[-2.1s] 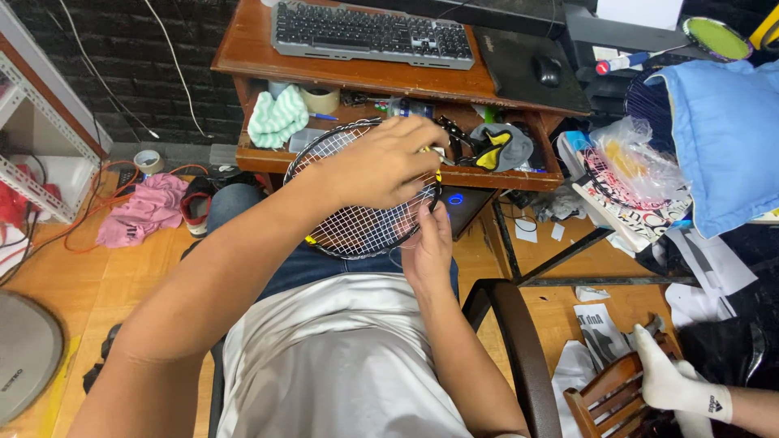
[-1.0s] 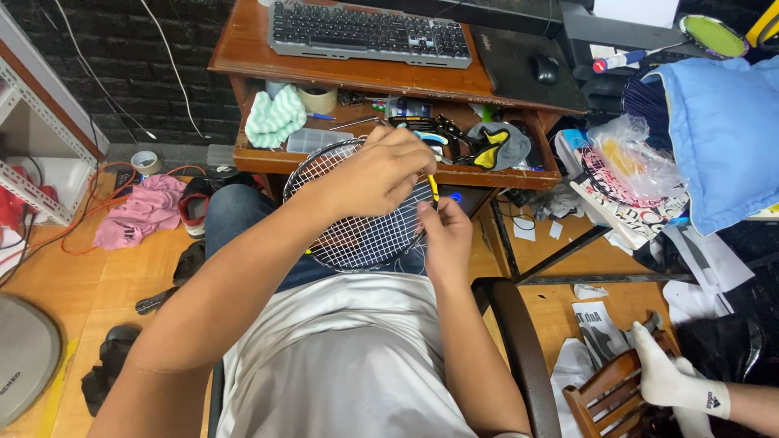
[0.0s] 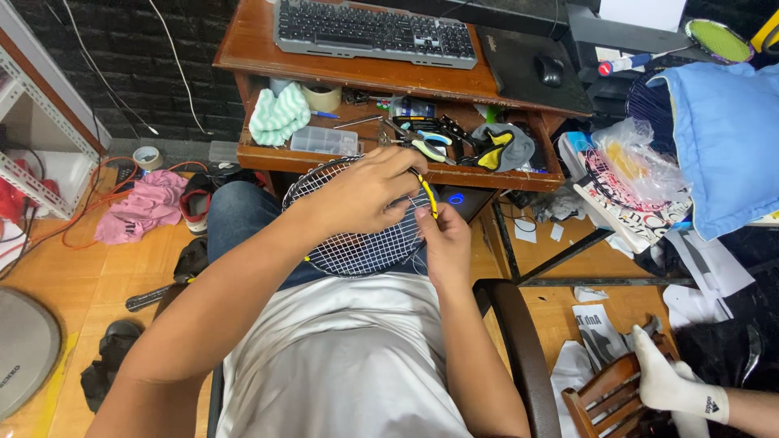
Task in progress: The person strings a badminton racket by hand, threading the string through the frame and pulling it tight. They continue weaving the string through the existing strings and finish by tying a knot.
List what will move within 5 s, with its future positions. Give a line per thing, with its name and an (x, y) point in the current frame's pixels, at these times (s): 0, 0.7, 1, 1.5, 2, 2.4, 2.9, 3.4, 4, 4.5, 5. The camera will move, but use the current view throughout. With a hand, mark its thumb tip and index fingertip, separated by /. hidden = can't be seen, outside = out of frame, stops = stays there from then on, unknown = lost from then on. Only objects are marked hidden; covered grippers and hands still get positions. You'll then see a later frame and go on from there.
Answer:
black and yellow badminton racket: (353, 236) (352, 242) (351, 245) (351, 247) (348, 248) (350, 245) (351, 254) (351, 255) (351, 253) (352, 256) (352, 259)
white racket string: (417, 237) (410, 209) (410, 210) (408, 212) (407, 212) (405, 209) (406, 215) (404, 218) (396, 214) stops
left hand: (402, 207)/(407, 194) (389, 207)/(409, 196) (389, 214)/(410, 201) (395, 220)/(409, 208) (402, 215)/(404, 209) (396, 203)/(395, 197) (382, 216)/(403, 201) (398, 229)/(402, 211) (386, 213)/(392, 197) (376, 218)/(397, 201) (389, 217)/(387, 213)
right hand: (419, 210)/(419, 214) (418, 214)/(417, 214) (417, 211)/(415, 213) (417, 212)/(416, 212) (415, 216)/(412, 214) (414, 213)/(413, 215) (412, 216)/(412, 215) (410, 217)/(408, 219) (405, 220)/(406, 222) (409, 217)/(408, 217) (401, 215)/(402, 219)

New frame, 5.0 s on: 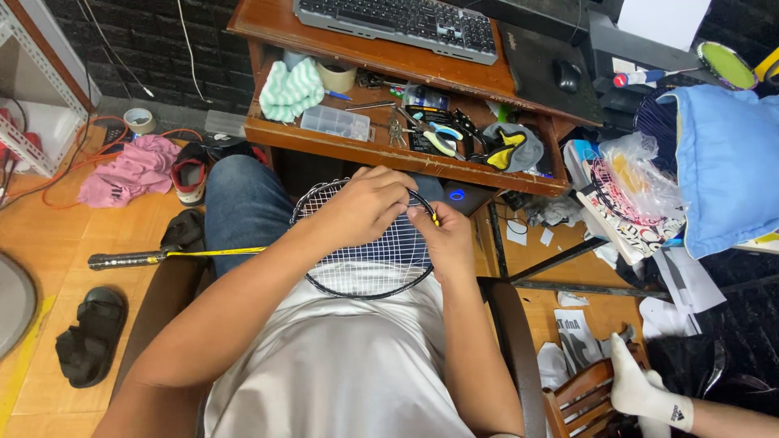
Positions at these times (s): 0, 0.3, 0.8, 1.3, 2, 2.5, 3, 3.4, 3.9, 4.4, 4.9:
white racket string: (404, 209) (405, 208) (397, 202) (377, 194) (398, 199) (398, 203) (397, 204) (397, 203) (403, 203) stops
left hand: (403, 211)/(401, 206) (385, 212)/(398, 191) (392, 201)/(391, 194) (369, 199)/(376, 179) (384, 193)/(384, 189) (394, 195)/(394, 192) (382, 191)/(390, 183) (383, 194)/(390, 187) (390, 193)/(397, 187) (389, 194)/(396, 188) (400, 195)/(407, 186)
right hand: (411, 210)/(411, 213) (413, 206)/(413, 207) (404, 209)/(403, 210) (388, 197)/(388, 196) (407, 206)/(412, 198) (402, 207)/(405, 204) (400, 214)/(400, 215) (403, 213)/(401, 217) (405, 207)/(403, 214) (407, 209)/(404, 213) (406, 202)/(411, 206)

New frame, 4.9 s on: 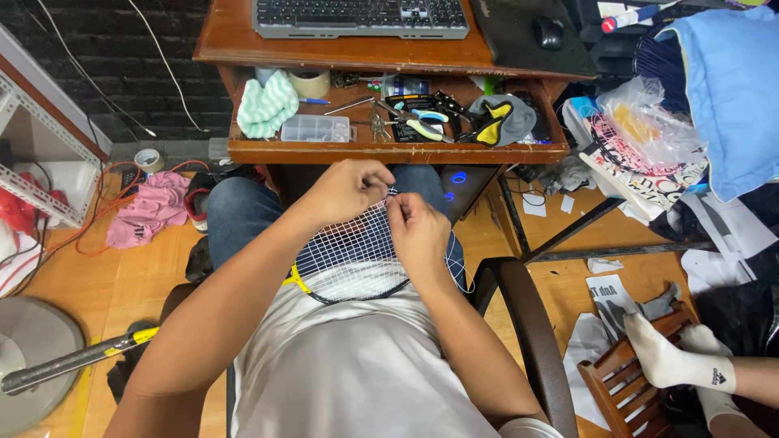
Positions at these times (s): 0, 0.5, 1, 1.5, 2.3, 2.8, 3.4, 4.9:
black and yellow badminton racket: (351, 249) (357, 248) (364, 255) (343, 210) (313, 172) (307, 170) (280, 157) (322, 179)
white racket string: (389, 195) (392, 176) (494, 253) (415, 181) (393, 201) (399, 180) (448, 176) (390, 225)
left hand: (382, 193)/(389, 182) (385, 157)/(388, 163) (319, 265)/(327, 290) (276, 235)/(271, 193) (253, 213)/(240, 179) (251, 215)/(234, 181) (230, 206)/(207, 176) (262, 219)/(261, 185)
right hand: (391, 199)/(397, 202) (401, 190)/(406, 186) (414, 192)/(417, 192) (415, 205)/(410, 208) (408, 213)/(407, 215) (417, 205)/(412, 206) (456, 202)/(456, 200) (409, 206)/(407, 210)

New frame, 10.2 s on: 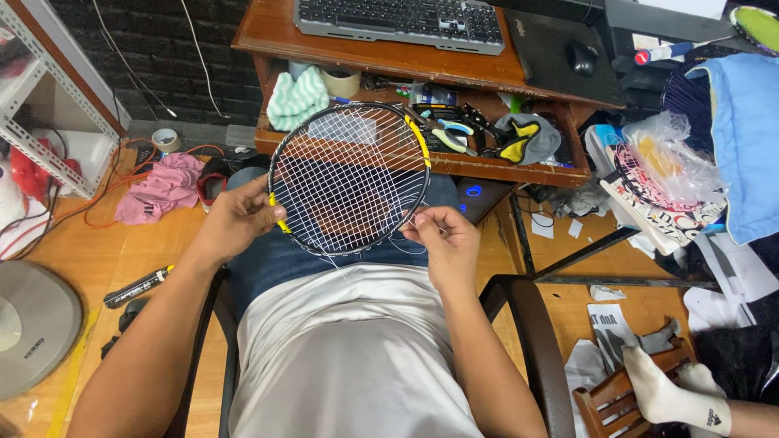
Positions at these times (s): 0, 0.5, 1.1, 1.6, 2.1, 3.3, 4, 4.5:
black and yellow badminton racket: (348, 179) (348, 176) (349, 175) (359, 174) (357, 168) (363, 173) (375, 183) (366, 176)
white racket string: (408, 231) (404, 230) (403, 231) (411, 227) (412, 223) (419, 218) (416, 226) (426, 226)
left hand: (286, 211)/(288, 173) (284, 209)/(286, 171) (286, 208)/(285, 167) (295, 211)/(284, 163) (296, 208)/(284, 162) (300, 211)/(290, 163) (375, 222)/(392, 204) (428, 226)/(429, 215)
right hand: (421, 215)/(415, 217) (422, 215)/(418, 216) (422, 213)/(418, 214) (423, 204)/(428, 206) (431, 205)/(429, 205) (430, 211)/(426, 207) (426, 218)/(425, 213) (431, 218)/(431, 211)

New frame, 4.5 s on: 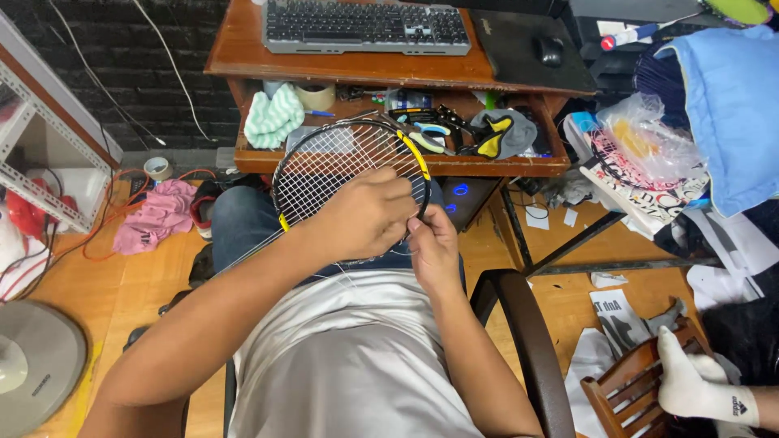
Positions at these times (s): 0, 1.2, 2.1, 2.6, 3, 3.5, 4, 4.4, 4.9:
black and yellow badminton racket: (341, 185) (350, 214) (345, 215) (347, 223) (346, 229) (345, 235) (346, 238) (346, 242) (347, 248)
left hand: (404, 228)/(403, 218) (420, 168)/(424, 157) (405, 217)/(407, 212) (395, 184)/(415, 169) (394, 188)/(414, 179) (397, 193)/(416, 182) (395, 194)/(414, 184) (391, 201)/(411, 192) (395, 221)/(408, 208)
right hand: (412, 220)/(412, 213) (416, 207)/(415, 209) (415, 214)/(412, 198) (420, 213)/(417, 209) (414, 212)/(416, 220) (416, 212)/(420, 213) (417, 220)/(416, 218) stops

